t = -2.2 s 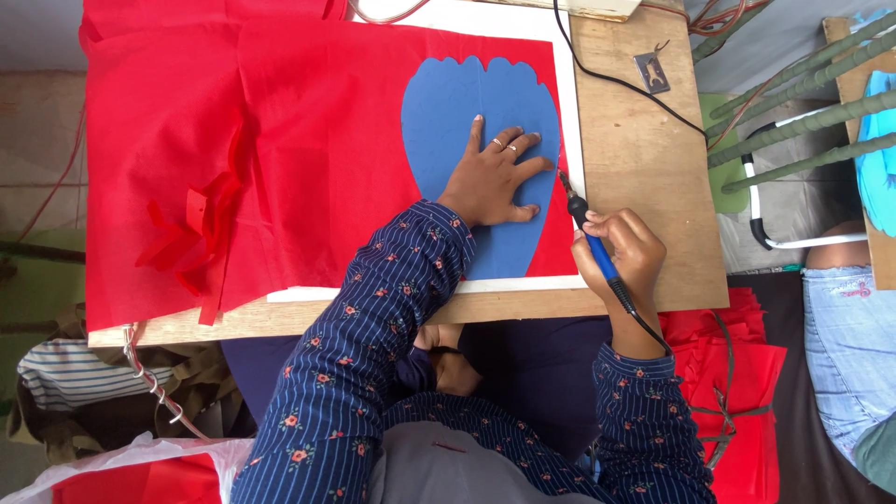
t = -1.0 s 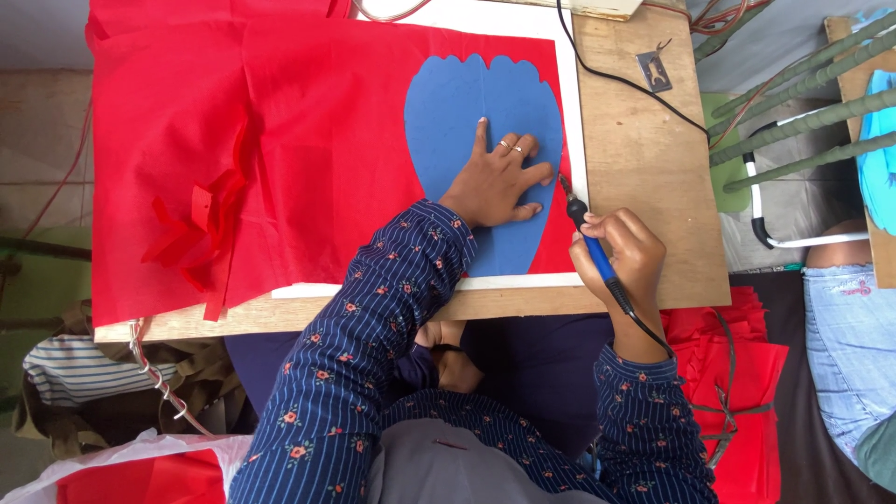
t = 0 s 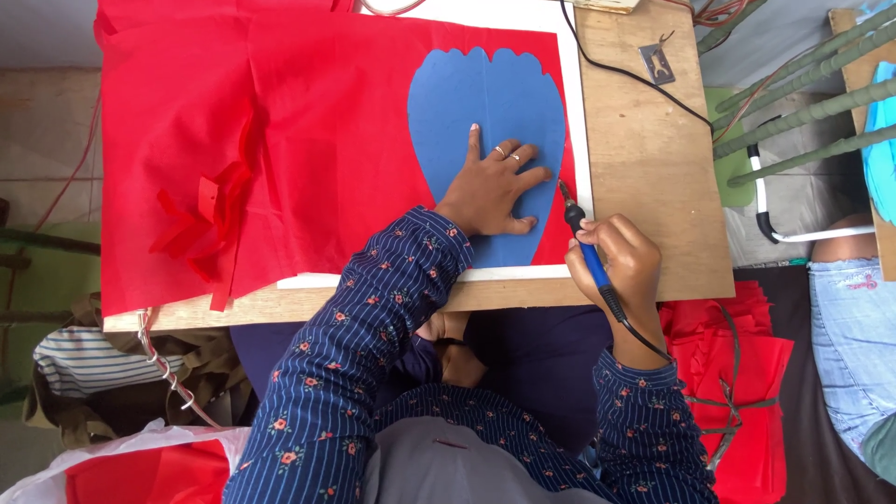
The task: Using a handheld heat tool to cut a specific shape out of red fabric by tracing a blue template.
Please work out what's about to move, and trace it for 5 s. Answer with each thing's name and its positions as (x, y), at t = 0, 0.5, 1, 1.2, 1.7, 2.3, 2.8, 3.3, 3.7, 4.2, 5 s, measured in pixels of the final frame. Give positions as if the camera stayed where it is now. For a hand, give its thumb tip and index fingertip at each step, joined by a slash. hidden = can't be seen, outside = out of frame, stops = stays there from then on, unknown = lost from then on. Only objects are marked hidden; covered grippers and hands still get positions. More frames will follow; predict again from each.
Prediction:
blue and black soldering iron: (591, 255) (590, 255) (594, 268) (593, 261) (593, 278) (595, 292) (590, 296) (588, 299) (593, 302) (583, 332) (820, 226)
left hand: (532, 223)/(544, 177) (531, 224)/(547, 176) (531, 227)/(545, 177) (532, 226)/(546, 177) (532, 227)/(545, 177) (532, 227)/(543, 178) (531, 238)/(541, 182) (530, 240)/(540, 181) (531, 240)/(540, 180) (530, 240)/(540, 181) (536, 202)/(545, 153)
right hand: (577, 236)/(581, 244) (577, 235)/(579, 243) (580, 249)/(583, 258) (579, 242)/(584, 251) (577, 258)/(582, 266) (573, 273)/(579, 280) (568, 276)/(576, 286) (569, 279)/(576, 290) (571, 284)/(577, 291) (561, 310)/(566, 320) (783, 224)/(821, 210)

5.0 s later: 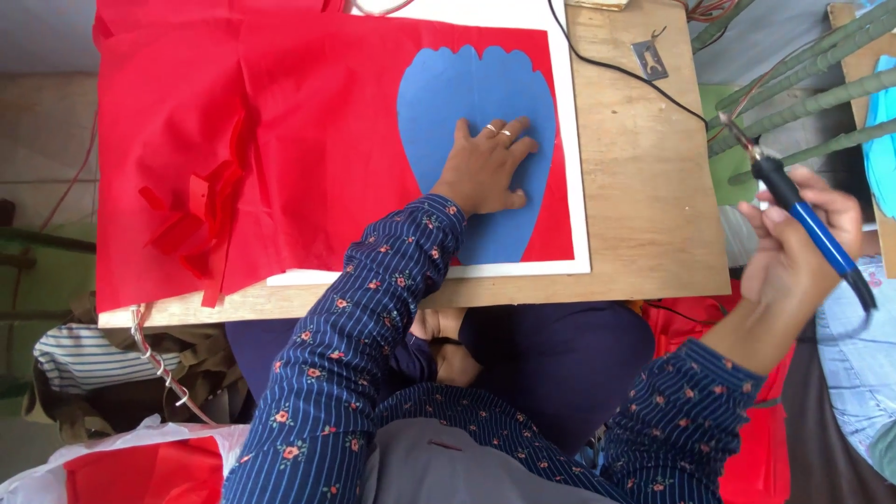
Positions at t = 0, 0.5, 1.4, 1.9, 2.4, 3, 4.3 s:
blue and black soldering iron: (804, 214) (753, 92) (660, 62) (868, 225) (774, 155) (651, 63) (641, 69)
left hand: (523, 196)/(531, 147) (525, 142)/(521, 123) (541, 134)/(539, 78) (539, 134)/(538, 76) (540, 139)/(536, 77) (534, 129)/(534, 70) (534, 130)/(537, 71)
right hand: (767, 214)/(804, 199) (733, 73)/(730, 69) (639, 53)/(644, 50) (855, 246)/(864, 218) unknown

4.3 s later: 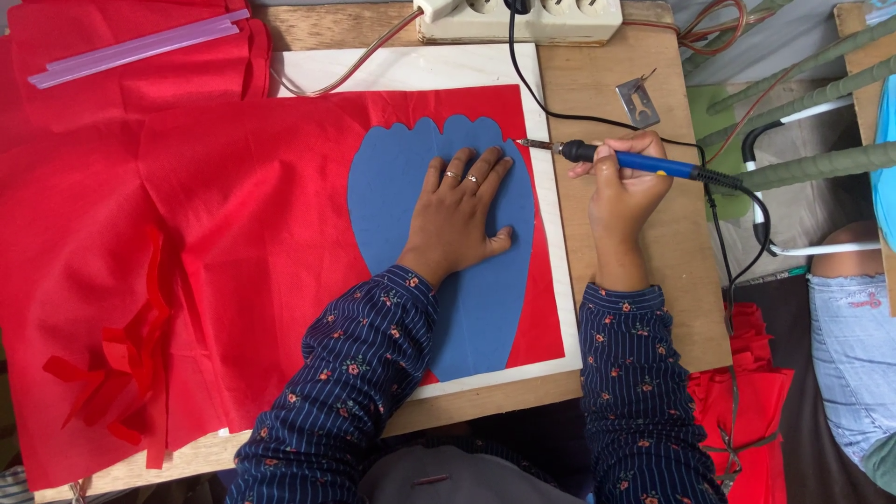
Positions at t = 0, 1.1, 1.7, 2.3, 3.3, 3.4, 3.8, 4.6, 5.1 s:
blue and black soldering iron: (627, 161) (620, 197) (623, 216) (613, 127) (601, 138) (600, 141) (600, 150) (606, 124) (612, 109)
right hand: (604, 147)/(611, 148) (593, 176)/(597, 184) (595, 197)/(600, 206) (578, 114)/(586, 116) (570, 123)/(575, 127) (569, 126)/(574, 129) (567, 135)/(572, 139) (571, 120)/(576, 126) (582, 109)/(587, 111)

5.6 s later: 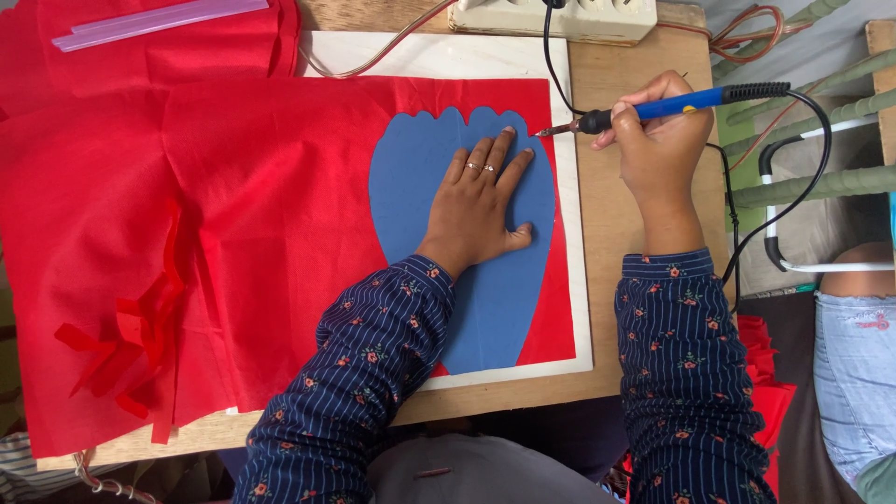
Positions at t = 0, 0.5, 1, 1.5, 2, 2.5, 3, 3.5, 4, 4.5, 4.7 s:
blue and black soldering iron: (652, 108) (654, 105) (659, 106) (666, 106) (616, 76) (614, 76) (615, 68) (625, 67) (638, 77) (649, 98) (628, 91)
right hand: (619, 102)/(625, 109) (621, 98)/(630, 105) (625, 98)/(633, 106) (632, 92)/(641, 99) (576, 73)/(587, 81) (572, 72)/(584, 80) (578, 67)/(589, 72) (588, 59)/(597, 68) (604, 69)/(614, 77) (617, 88)/(625, 96) (594, 77)/(603, 84)

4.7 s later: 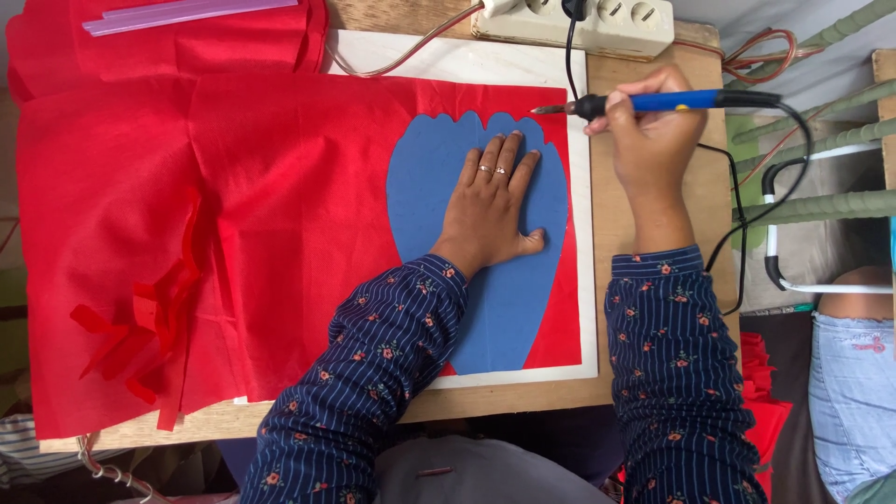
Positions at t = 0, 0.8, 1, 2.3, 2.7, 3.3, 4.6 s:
blue and black soldering iron: (650, 102) (635, 104) (632, 103) (594, 49) (572, 44) (540, 55) (539, 50)
right hand: (616, 87)/(625, 95) (601, 92)/(609, 101) (599, 92)/(607, 102) (559, 51)/(566, 61) (537, 50)/(541, 57) (511, 67)/(514, 69) (511, 63)/(515, 66)

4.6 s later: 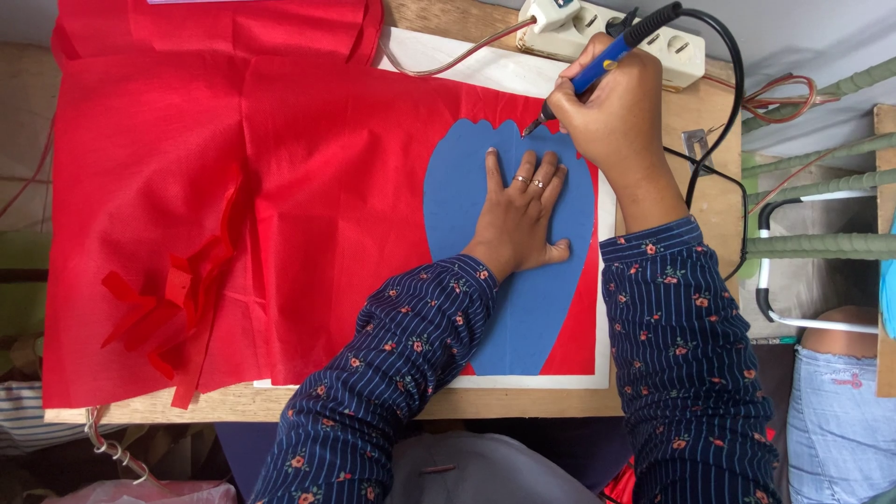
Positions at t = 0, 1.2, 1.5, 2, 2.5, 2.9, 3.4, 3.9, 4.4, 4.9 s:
blue and black soldering iron: (595, 70) (585, 60) (573, 50) (553, 55) (545, 70) (571, 51) (594, 49) (568, 56) (558, 60) (558, 59)
left hand: (576, 245)/(564, 166) (576, 245)/(564, 167) (575, 245)/(563, 167) (577, 246)/(563, 167) (577, 245)/(564, 165) (577, 246)/(564, 167) (575, 243)/(564, 167) (566, 227)/(560, 174) (555, 226)/(546, 173) (548, 219)/(506, 155)
right hand: (566, 79)/(570, 82) (557, 69)/(560, 71) (549, 65)/(553, 69) (532, 68)/(536, 67) (521, 81)/(526, 86) (547, 60)/(549, 65) (567, 52)/(574, 63) (539, 70)/(543, 75) stops

